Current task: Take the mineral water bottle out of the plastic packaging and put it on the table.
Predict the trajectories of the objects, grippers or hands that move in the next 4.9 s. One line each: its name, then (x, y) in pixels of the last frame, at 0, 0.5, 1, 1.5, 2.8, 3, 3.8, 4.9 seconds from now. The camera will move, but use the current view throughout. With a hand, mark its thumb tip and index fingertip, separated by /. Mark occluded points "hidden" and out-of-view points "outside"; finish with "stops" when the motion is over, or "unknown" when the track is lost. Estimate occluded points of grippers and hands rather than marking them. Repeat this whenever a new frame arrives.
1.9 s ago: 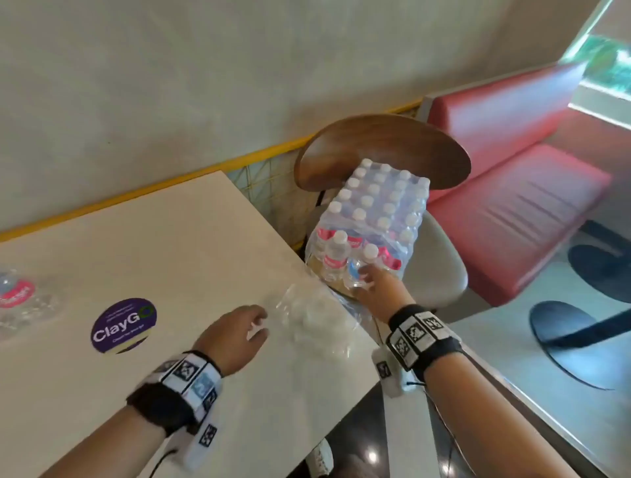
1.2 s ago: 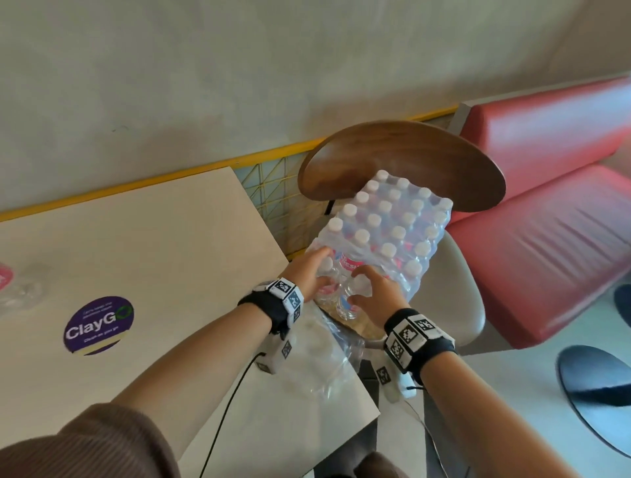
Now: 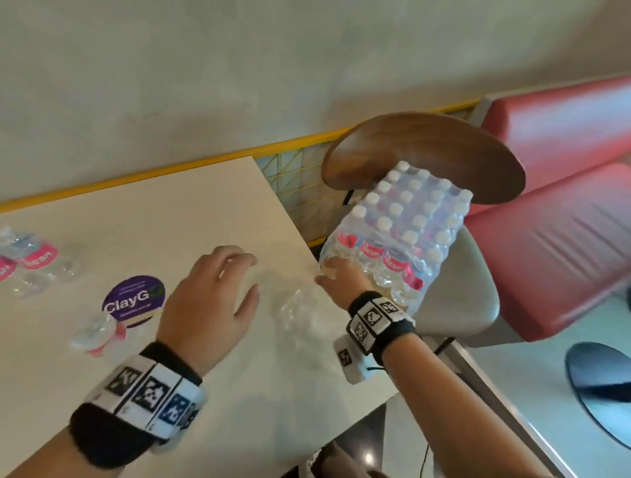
small water bottle with pink label: (370, 251) (375, 242) (369, 249) (270, 275) hidden hidden hidden (185, 295)
small water bottle with pink label: (393, 264) (400, 255) (388, 262) (301, 286) hidden hidden hidden (210, 318)
small water bottle with pink label: (414, 281) (414, 281) (414, 281) (414, 281) (408, 281) (402, 276) (262, 274) outside
small water bottle with pink label: (344, 239) (344, 239) (344, 239) (344, 239) (344, 239) (344, 239) (354, 244) (195, 368)
left hand: (256, 287)/(253, 267) (389, 252)/(378, 236) (383, 248)/(374, 237) (280, 268)/(276, 259) (410, 273)/(411, 279) (416, 276)/(413, 274) (286, 286)/(274, 253) outside
right hand: (319, 279)/(324, 265) (379, 268)/(404, 248) (383, 256)/(389, 248) (290, 284)/(290, 272) (432, 274)/(416, 270) (424, 278)/(414, 276) (338, 246)/(349, 247) (184, 393)/(184, 352)

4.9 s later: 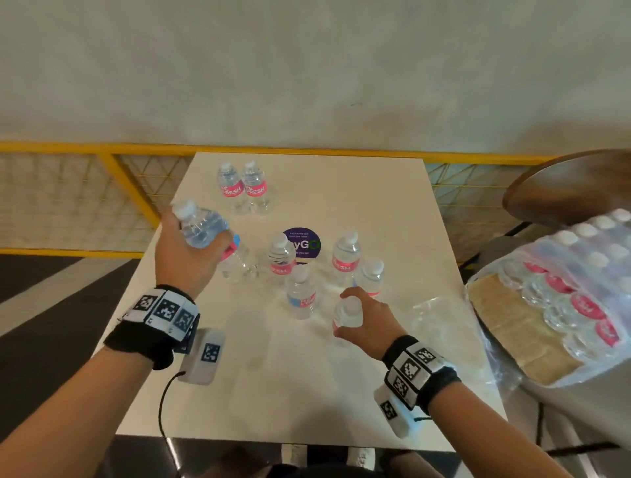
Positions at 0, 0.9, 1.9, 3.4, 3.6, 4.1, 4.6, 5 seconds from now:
small water bottle with pink label: (210, 235) (266, 281) stops
small water bottle with pink label: (348, 314) (328, 303) stops
small water bottle with pink label: hidden (528, 269) (545, 254) (483, 269) (461, 272) (312, 296) (247, 320) (258, 317)
small water bottle with pink label: hidden (554, 287) (610, 272) (558, 273) (535, 282) (384, 320) (346, 314) (347, 315)
left hand: (230, 231)/(201, 206) (276, 249)/(253, 202) (557, 265)/(548, 252) (496, 294)/(498, 264) (478, 297)/(481, 264) (325, 327)/(335, 283) (260, 343)/(263, 307) (269, 342)/(267, 289)
right hand: (334, 329)/(341, 298) (427, 321)/(430, 308) (562, 294)/(564, 249) (527, 270)/(529, 279) (508, 280)/(519, 266) (370, 324)/(373, 307) (342, 313)/(347, 297) (353, 311)/(368, 290)

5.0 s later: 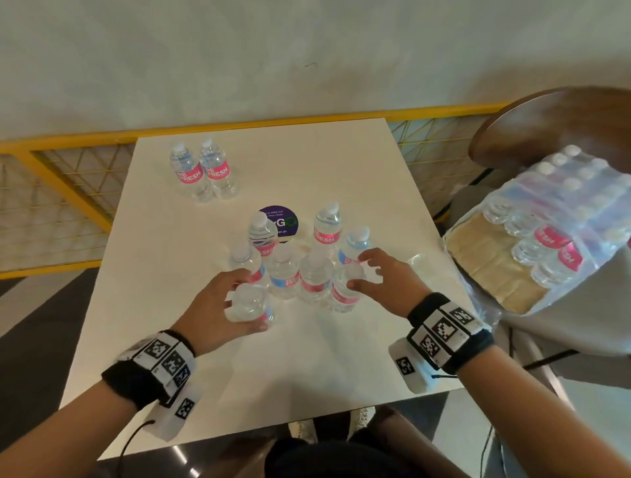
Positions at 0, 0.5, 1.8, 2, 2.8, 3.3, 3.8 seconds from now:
small water bottle with pink label: hidden hidden (550, 228) (548, 232) (528, 241) (458, 236) (376, 226)
small water bottle with pink label: hidden hidden (576, 248) (575, 241) (555, 255) (486, 256) (381, 264)
left hand: (267, 329)/(255, 276) (416, 251)/(416, 240) (560, 242)/(567, 221) (567, 250)/(574, 220) (549, 253)/(524, 245) (474, 248)/(474, 236) (378, 227)/(384, 214)
right hand: (348, 282)/(358, 258) (479, 258)/(486, 250) (564, 239)/(593, 252) (544, 244)/(559, 250) (538, 256)/(541, 262) (470, 278)/(478, 248) (378, 283)/(376, 244)

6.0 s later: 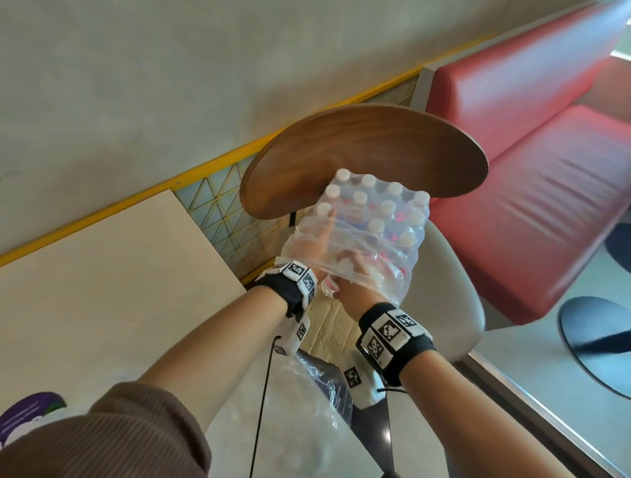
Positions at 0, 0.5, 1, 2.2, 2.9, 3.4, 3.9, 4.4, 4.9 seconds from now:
small water bottle with pink label: hidden (329, 236) (317, 266) (163, 441) hidden hidden hidden hidden hidden
small water bottle with pink label: hidden (346, 280) (346, 294) (216, 452) hidden hidden hidden hidden hidden
small water bottle with pink label: hidden hidden hidden hidden hidden hidden (366, 244) (357, 258) (344, 290)
small water bottle with pink label: hidden hidden hidden hidden hidden hidden (397, 253) (387, 251) (367, 277)

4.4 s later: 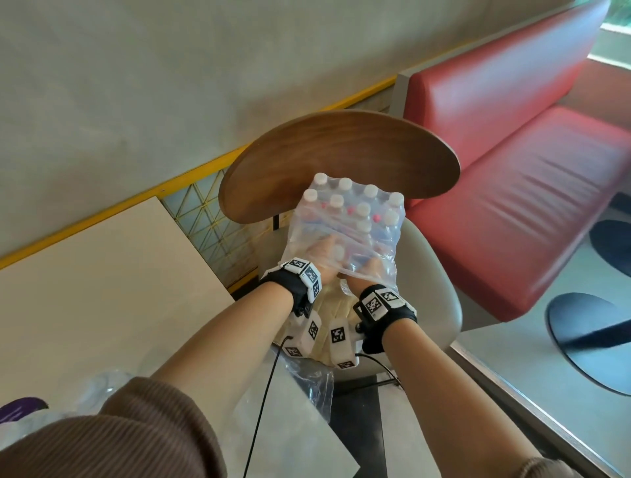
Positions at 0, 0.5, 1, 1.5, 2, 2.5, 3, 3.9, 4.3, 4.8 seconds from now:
small water bottle with pink label: hidden hidden hidden (132, 427) (132, 427) (132, 427) (132, 427) (132, 427) (132, 427) (110, 438)
small water bottle with pink label: hidden hidden hidden (207, 440) (207, 440) (207, 440) (207, 440) (207, 440) (207, 440) outside
small water bottle with pink label: (336, 259) (323, 290) (236, 429) outside outside outside outside outside outside outside
small water bottle with pink label: (364, 251) (345, 277) (294, 401) outside outside outside outside outside outside outside
left hand: (337, 260)/(332, 245) (322, 282)/(315, 271) (240, 464)/(259, 411) outside outside outside outside outside outside outside
right hand: (343, 267)/(351, 261) (317, 295)/(326, 291) (280, 453)/(260, 407) outside outside outside outside/(180, 447) outside (168, 463)/(187, 454) outside/(121, 442)

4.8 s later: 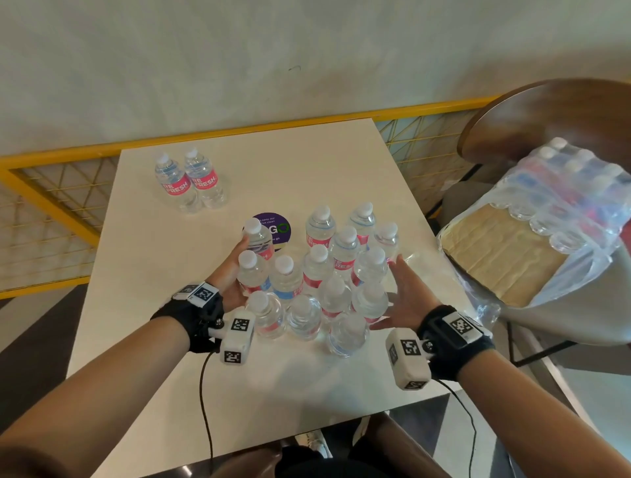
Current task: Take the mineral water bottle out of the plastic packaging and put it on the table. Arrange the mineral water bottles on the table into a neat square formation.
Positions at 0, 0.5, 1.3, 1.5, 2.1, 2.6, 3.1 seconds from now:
small water bottle with pink label: (286, 279) (286, 280) (286, 279) (285, 279) (291, 266) (301, 265) hidden
small water bottle with pink label: (252, 273) (255, 268) (256, 267) (254, 267) (259, 257) (269, 258) hidden
small water bottle with pink label: (317, 269) (316, 267) (316, 267) (316, 267) (323, 254) (333, 253) hidden
small water bottle with pink label: (265, 313) (265, 312) (263, 310) (263, 310) (265, 289) (276, 291) hidden
small water bottle with pink label: (334, 296) (332, 297) (333, 297) (332, 297) (323, 288) (330, 286) hidden
small water bottle with pink label: (344, 251) (344, 250) (344, 250) (344, 250) (350, 243) (360, 240) hidden
small water bottle with pink label: (369, 267) (369, 267) (369, 267) (369, 267) (371, 263) (381, 262) hidden
small water bottle with pink label: (370, 301) (368, 301) (369, 300) (368, 301) (358, 295) (364, 294) hidden
small water bottle with pink label: (347, 333) (347, 334) (349, 333) (347, 334) (336, 322) (345, 323) hidden
left hand: (253, 232)/(278, 248) (256, 226)/(276, 245) (277, 337)/(253, 255) (272, 336)/(241, 252) (280, 319)/(257, 237) (270, 225)/(285, 220) (517, 237)/(525, 235)
right hand: (381, 257)/(375, 254) (398, 250)/(390, 259) (343, 360)/(376, 284) (344, 367)/(380, 288) (327, 348)/(371, 282) (465, 282)/(482, 261) (518, 249)/(534, 236)

